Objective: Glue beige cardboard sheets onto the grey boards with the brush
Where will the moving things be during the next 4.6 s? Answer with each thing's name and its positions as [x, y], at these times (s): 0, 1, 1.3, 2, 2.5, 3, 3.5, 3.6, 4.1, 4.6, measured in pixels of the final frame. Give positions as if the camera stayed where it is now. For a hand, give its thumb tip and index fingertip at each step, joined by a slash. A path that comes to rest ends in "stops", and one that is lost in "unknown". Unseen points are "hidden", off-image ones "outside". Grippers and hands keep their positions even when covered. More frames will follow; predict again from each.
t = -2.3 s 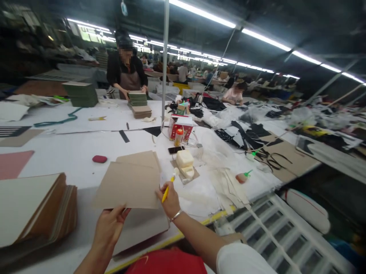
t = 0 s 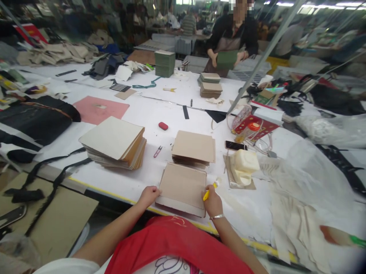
yellow-handled glue brush: [209, 193] [194, 173] [193, 170] [239, 208] [235, 207] [257, 213] [236, 200] [232, 197] [209, 178] [206, 176]
thin white fabric strip: hidden hidden hidden hidden hidden [266, 207] [229, 190] [214, 183] [187, 170] [187, 168]
left hand: [162, 190]/[157, 196] [178, 193]/[181, 186] [180, 194]/[182, 187] [182, 195]/[183, 188] [183, 196]/[184, 188] [217, 200]/[218, 189] [213, 179]/[209, 177] [200, 176]/[195, 174] [173, 168]/[169, 172] [172, 166]/[168, 170]
right hand: [204, 192]/[206, 190] [193, 168]/[188, 169] [193, 168]/[191, 168] [235, 209]/[235, 204] [235, 209]/[231, 203] [250, 209]/[250, 205] [227, 199]/[231, 195] [223, 196]/[226, 193] [203, 176]/[206, 174] [201, 175]/[204, 172]

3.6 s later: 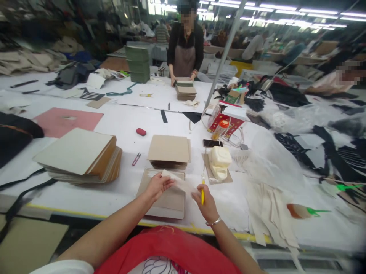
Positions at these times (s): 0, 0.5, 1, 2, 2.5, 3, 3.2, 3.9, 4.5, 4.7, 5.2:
yellow-handled glue brush: [203, 193] [184, 177] [182, 176] [176, 178] [213, 200] [201, 193] [195, 189] [189, 195] [226, 191] [236, 178] [223, 184]
grey board: [74, 151] [74, 151] [74, 151] [74, 151] [74, 151] [86, 150] [86, 159] [163, 190] stops
thin white fabric strip: [179, 182] [158, 173] [159, 171] [158, 173] [157, 176] [157, 176] [157, 176] hidden hidden hidden hidden
left hand: [171, 177]/[168, 176] [147, 173]/[145, 178] [148, 171]/[144, 176] [154, 182]/[156, 178] [146, 185]/[146, 181] [80, 173]/[78, 168] [83, 178]/[82, 177] [146, 209]/[149, 195] [148, 204]/[152, 193] [163, 216]/[168, 206] [163, 217]/[167, 208]
right hand: [195, 193]/[198, 189] [178, 176]/[182, 173] [177, 175]/[181, 172] [175, 182]/[172, 180] [214, 205]/[209, 201] unknown

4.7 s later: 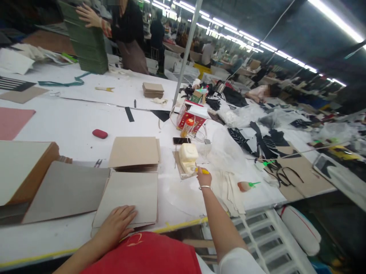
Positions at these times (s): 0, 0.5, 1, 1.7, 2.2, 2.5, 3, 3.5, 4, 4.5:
yellow-handled glue brush: [201, 170] [191, 178] [185, 162] [141, 135] [165, 159] [174, 159] [153, 160] [153, 164] [162, 199] [158, 195]
beige cardboard sheet: [134, 151] [134, 151] [134, 151] [134, 151] [134, 151] [134, 150] [125, 128] [113, 145] [129, 198] [129, 197]
left hand: [131, 227]/[138, 214] [132, 229]/[137, 217] [138, 181]/[141, 169] [139, 170]/[143, 163] [141, 164]/[142, 156] [140, 165]/[140, 159] [113, 139]/[115, 139] [89, 161]/[85, 154] [89, 218]/[91, 222] [95, 215]/[90, 225]
right hand: [200, 169]/[198, 169] [190, 178]/[190, 175] [184, 159]/[183, 161] [139, 131]/[140, 134] [163, 156]/[162, 158] [171, 157]/[171, 151] [153, 161]/[150, 159] [143, 163]/[149, 159] [155, 200]/[158, 197] [152, 196]/[155, 192]

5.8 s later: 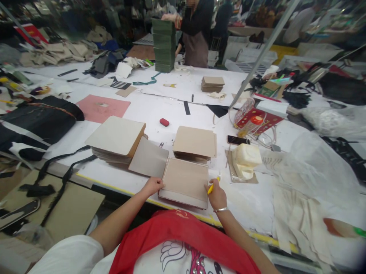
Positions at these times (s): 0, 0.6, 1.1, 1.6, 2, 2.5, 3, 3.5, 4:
yellow-handled glue brush: [213, 186] [212, 186] [190, 165] [229, 179] [242, 199] [234, 191] [235, 184] [220, 184] [209, 170]
thin white fabric strip: hidden hidden hidden hidden hidden [227, 191] [223, 178] [199, 177] [187, 166]
left hand: [165, 185]/[161, 188] [166, 185]/[159, 188] [178, 190]/[180, 186] [177, 191]/[180, 186] [179, 191]/[181, 186] [179, 190]/[181, 185] [186, 185]/[187, 176] [187, 171]/[184, 174] [173, 163]/[170, 167]
right hand: [207, 186]/[210, 183] [208, 187]/[211, 184] [189, 160]/[186, 162] [225, 176]/[223, 176] [239, 197]/[239, 194] [234, 191]/[232, 188] [233, 184]/[231, 181] [213, 184]/[214, 178] [203, 168]/[206, 166]

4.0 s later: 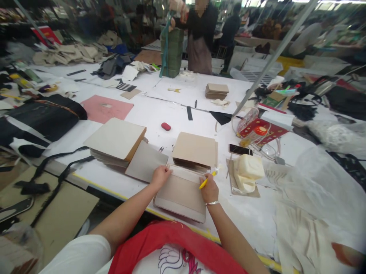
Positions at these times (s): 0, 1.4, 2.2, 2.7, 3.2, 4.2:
yellow-handled glue brush: [208, 180] [215, 186] [221, 203] [216, 191] [209, 182] [215, 183]
grey board: [146, 162] [143, 171] [178, 194] [184, 192] stops
left hand: [171, 170]/[168, 174] [123, 176]/[125, 173] [152, 190]/[152, 187] [172, 196]/[171, 192] [175, 212]/[179, 205] [178, 215]/[183, 210]
right hand: [202, 178]/[205, 175] [202, 185]/[207, 179] [208, 197]/[215, 196] [207, 189]/[210, 188] [211, 178]/[204, 176] [212, 178]/[210, 181]

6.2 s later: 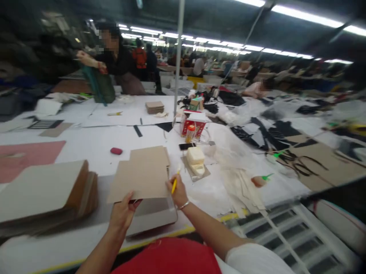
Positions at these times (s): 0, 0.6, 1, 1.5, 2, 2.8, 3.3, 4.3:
yellow-handled glue brush: [175, 183] [177, 202] [174, 198] [174, 199] [172, 196] [173, 192] [181, 193] [192, 194]
beige cardboard sheet: [139, 180] [149, 202] stops
left hand: [127, 194]/[130, 189] [125, 216]/[123, 225] [125, 212]/[122, 222] [127, 212]/[122, 222] [127, 211]/[122, 222] [126, 211]/[124, 206] [133, 215]/[141, 205] [140, 213]/[143, 207]
right hand: [168, 183]/[171, 183] [172, 201]/[174, 202] [168, 198]/[171, 198] [170, 198]/[171, 197] [170, 198]/[170, 196] [168, 194]/[171, 189] unknown

